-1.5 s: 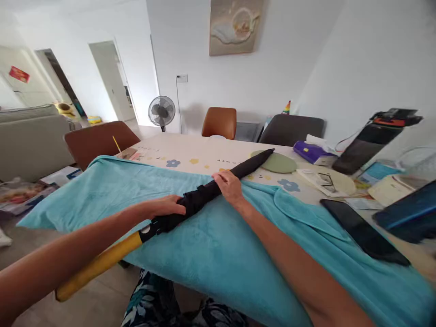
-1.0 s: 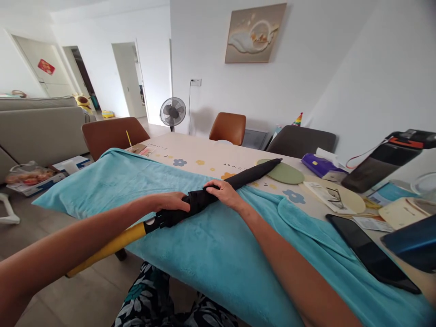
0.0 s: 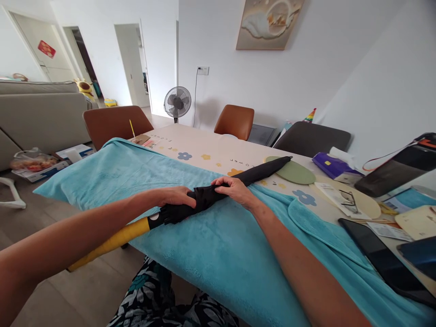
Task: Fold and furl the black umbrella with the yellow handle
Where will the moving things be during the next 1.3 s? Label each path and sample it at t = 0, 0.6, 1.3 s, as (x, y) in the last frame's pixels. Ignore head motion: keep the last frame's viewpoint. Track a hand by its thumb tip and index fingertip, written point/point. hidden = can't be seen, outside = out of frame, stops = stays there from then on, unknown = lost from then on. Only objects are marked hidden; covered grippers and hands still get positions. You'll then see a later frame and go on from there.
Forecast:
right hand: (217, 188)/(215, 187) (222, 196)/(223, 200) (214, 203)/(210, 188)

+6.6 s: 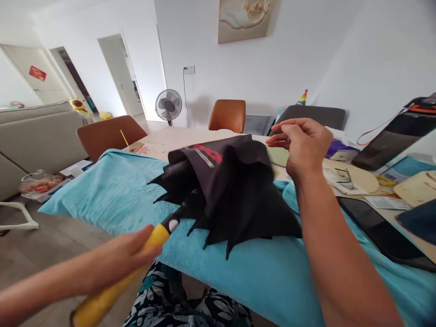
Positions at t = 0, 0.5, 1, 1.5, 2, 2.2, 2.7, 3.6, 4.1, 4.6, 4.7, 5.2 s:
right hand: (284, 128)/(279, 128) (239, 152)/(236, 153) (209, 203)/(200, 205) (200, 214)/(191, 203) (199, 228)/(187, 217) (200, 229)/(188, 217) (199, 230)/(188, 218) (199, 230)/(188, 218) (199, 230)/(189, 217) (199, 230)/(189, 218) (199, 230)/(189, 218) (200, 229)/(188, 212)

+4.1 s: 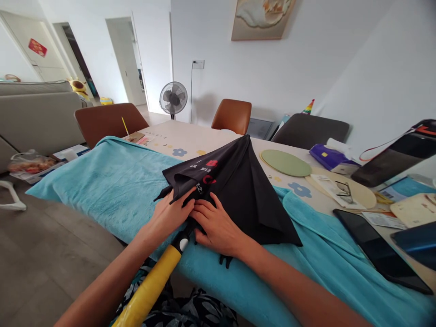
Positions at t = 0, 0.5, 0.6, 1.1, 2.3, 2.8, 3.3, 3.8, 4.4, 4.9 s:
left hand: (189, 199)/(194, 188) (197, 170)/(195, 159) (197, 168)/(195, 158) (193, 174)/(195, 158) (163, 188)/(165, 182) (178, 210)/(183, 207) (183, 216)/(189, 214) (182, 219)/(183, 219) (188, 224)/(184, 223) (187, 225)/(182, 230)
right hand: (197, 230)/(187, 215) (196, 230)/(187, 216) (196, 229)/(187, 216) (197, 229)/(187, 210) (198, 221)/(192, 216) (202, 217)/(196, 212) (205, 216)/(199, 209) (199, 219)/(192, 212) (199, 219)/(190, 215) (198, 222)/(188, 214)

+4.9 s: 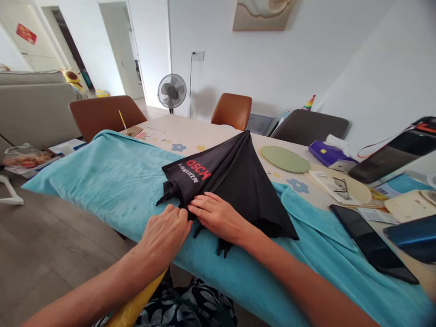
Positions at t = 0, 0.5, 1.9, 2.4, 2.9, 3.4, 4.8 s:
black umbrella with yellow handle: (210, 180) (211, 183) (204, 181) (201, 181) (202, 182) (195, 180) (203, 177)
left hand: (187, 219)/(182, 224) (188, 218)/(180, 219) (198, 204)/(201, 213) (194, 199)/(204, 217) (204, 210)/(198, 221) (188, 197)/(193, 202) (194, 203)/(197, 211)
right hand: (198, 216)/(188, 209) (191, 214)/(187, 211) (234, 191)/(228, 173) (205, 204)/(195, 199) (207, 209)/(195, 202) (274, 183)/(268, 177) (274, 181)/(271, 170)

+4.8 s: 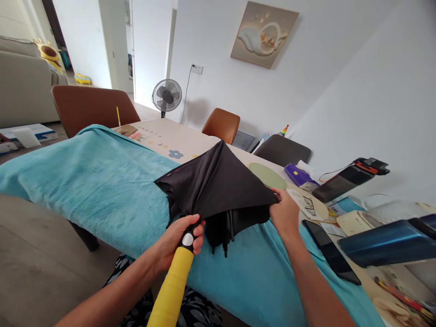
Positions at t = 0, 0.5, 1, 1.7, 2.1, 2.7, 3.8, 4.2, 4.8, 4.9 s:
left hand: (200, 216)/(202, 224) (198, 215)/(203, 222) (199, 216)/(202, 223) (196, 212)/(202, 220) (194, 212)/(200, 219) (195, 212)/(202, 228) (203, 219)/(200, 225) stops
right hand: (268, 198)/(264, 188) (266, 170)/(257, 165) (269, 174)/(265, 183) (212, 136)/(203, 137) (229, 179)/(224, 168) (214, 214)/(204, 210) (208, 213)/(202, 216) (186, 189)/(190, 191) (179, 172)/(182, 179) (179, 169)/(181, 177)

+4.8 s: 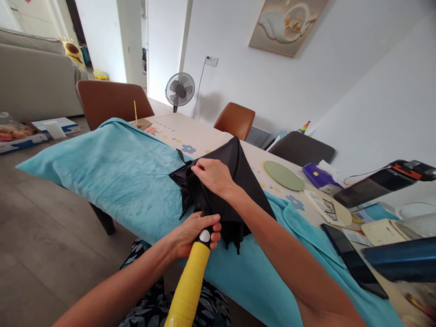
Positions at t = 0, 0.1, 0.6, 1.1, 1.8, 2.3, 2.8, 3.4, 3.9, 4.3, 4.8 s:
black umbrella with yellow handle: (217, 191) (217, 191) (217, 191) (216, 191) (216, 191) (216, 192) (215, 190) (211, 180) stops
left hand: (221, 216)/(214, 223) (221, 216)/(214, 223) (222, 216)/(214, 222) (222, 216)/(215, 223) (223, 217)/(214, 223) (223, 219)/(215, 225) (220, 216)/(212, 224) (205, 198)/(205, 200) (208, 203)/(206, 204) (210, 205)/(206, 209) (209, 204)/(204, 212)
right hand: (195, 167)/(197, 174) (195, 163)/(196, 172) (197, 161)/(195, 167) (194, 155)/(193, 157) (196, 165)/(189, 166) (188, 166)/(187, 168) (180, 154)/(178, 152) (251, 180)/(247, 189) (252, 216)/(249, 228) (225, 200)/(207, 184) (220, 203)/(199, 190)

